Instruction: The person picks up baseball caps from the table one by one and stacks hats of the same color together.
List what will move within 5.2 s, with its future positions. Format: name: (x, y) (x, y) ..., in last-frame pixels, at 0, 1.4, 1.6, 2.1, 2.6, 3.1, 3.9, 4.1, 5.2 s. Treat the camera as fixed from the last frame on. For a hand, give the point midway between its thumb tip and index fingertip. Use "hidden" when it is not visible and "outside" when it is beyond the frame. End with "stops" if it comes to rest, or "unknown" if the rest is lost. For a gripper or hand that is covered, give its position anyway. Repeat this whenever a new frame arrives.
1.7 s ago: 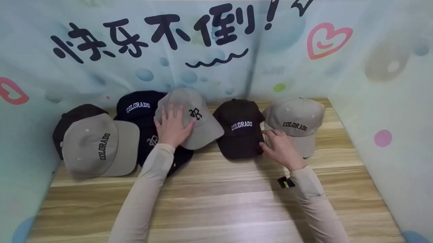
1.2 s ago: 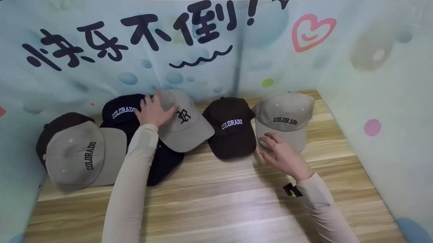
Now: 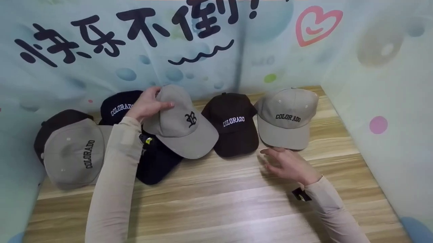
gray cap with R logo: (180, 122) (242, 170) (245, 176) (242, 174) stops
gray COLORADO cap: (286, 117) (286, 117) (286, 117) (286, 117) (286, 117) (283, 117) (281, 111) (284, 109) (251, 161)
left hand: (169, 93) (243, 142) (243, 143) (235, 138) (227, 134) (218, 179) (220, 205) (221, 203) (224, 194)
right hand: (263, 154) (288, 139) (290, 138) (291, 134) (289, 118) (287, 94) (289, 91) (293, 89) (261, 138)

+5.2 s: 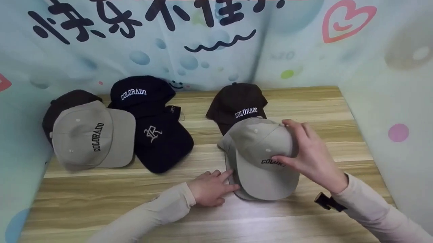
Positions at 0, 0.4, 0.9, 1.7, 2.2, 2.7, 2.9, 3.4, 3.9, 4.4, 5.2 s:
gray COLORADO cap: (264, 158) (254, 164) (250, 162) stops
gray COLORADO cap: (93, 136) (93, 136) (93, 136) (93, 136) (93, 136) (93, 136) (93, 136) (93, 136) (91, 133) (91, 125) (161, 139)
left hand: (231, 188) (223, 190) (235, 197) (226, 196) (191, 164) (132, 139) (103, 128) (58, 115) (55, 117) (60, 106) (153, 119)
right hand: (277, 136) (261, 141) (255, 135) (260, 152) (261, 154) (270, 151) (273, 151) (276, 150) (275, 150) (279, 147) (281, 143)

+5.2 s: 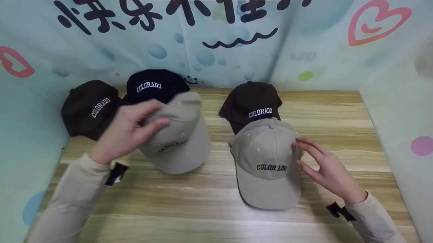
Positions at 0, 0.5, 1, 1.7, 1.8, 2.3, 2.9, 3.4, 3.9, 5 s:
gray COLORADO cap: (175, 135) (227, 167) (266, 175) (271, 173) (271, 175) (272, 175) (275, 169) (279, 165) (276, 165) (283, 161)
left hand: (168, 114) (236, 142) (286, 151) (294, 134) (293, 134) (275, 173) (276, 161) (276, 148) (239, 105) (230, 91)
right hand: (295, 148) (310, 137) (317, 135) (308, 141) (306, 142) (291, 155) (300, 155) (294, 157) (271, 148) (271, 141)

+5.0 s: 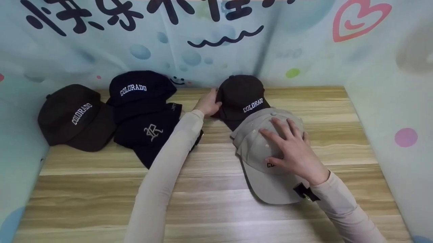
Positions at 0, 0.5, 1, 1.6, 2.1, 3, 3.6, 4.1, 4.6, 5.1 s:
gray COLORADO cap: (275, 160) (277, 158) (277, 158) (278, 157) (282, 147) (291, 140) stops
brown COLORADO cap: (242, 99) (232, 99) (228, 99) (217, 95) (203, 106) (221, 131) (221, 131) (220, 129) (222, 126) (222, 126)
left hand: (218, 91) (207, 94) (207, 81) (213, 69) (200, 82) (225, 100) (222, 89) (213, 90) (159, 85) (106, 88)

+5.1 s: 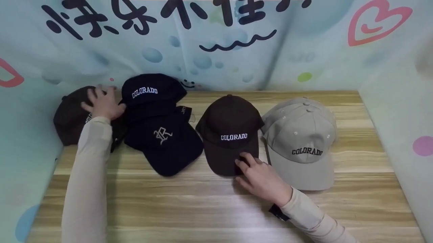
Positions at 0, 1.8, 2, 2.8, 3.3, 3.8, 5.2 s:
brown COLORADO cap: (80, 117) (87, 134) (83, 125) (120, 101) (199, 132) (241, 143) (236, 145)
left hand: (119, 90) (60, 104) (64, 88) (106, 58) (201, 104) (247, 111) (241, 123)
right hand: (235, 164) (235, 167) (235, 168) (237, 171) (249, 173) (249, 181) (242, 176)

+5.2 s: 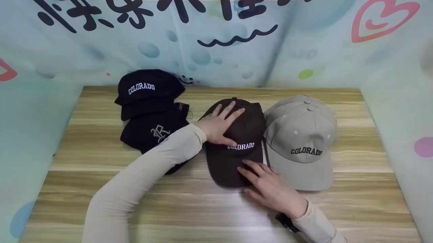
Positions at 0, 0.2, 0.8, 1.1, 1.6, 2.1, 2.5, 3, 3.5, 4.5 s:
black cap with R logo: (153, 134) (153, 134) (153, 134) (153, 134) (155, 145) (142, 151) (121, 158) (115, 162) (110, 175) (161, 140)
left hand: (240, 121) (237, 121) (183, 115) (159, 119) (147, 118) (129, 120) (98, 116) (106, 119) (122, 123) (161, 94)
right hand: (239, 175) (239, 175) (243, 176) (250, 178) (257, 177) (257, 178) (258, 172) stops

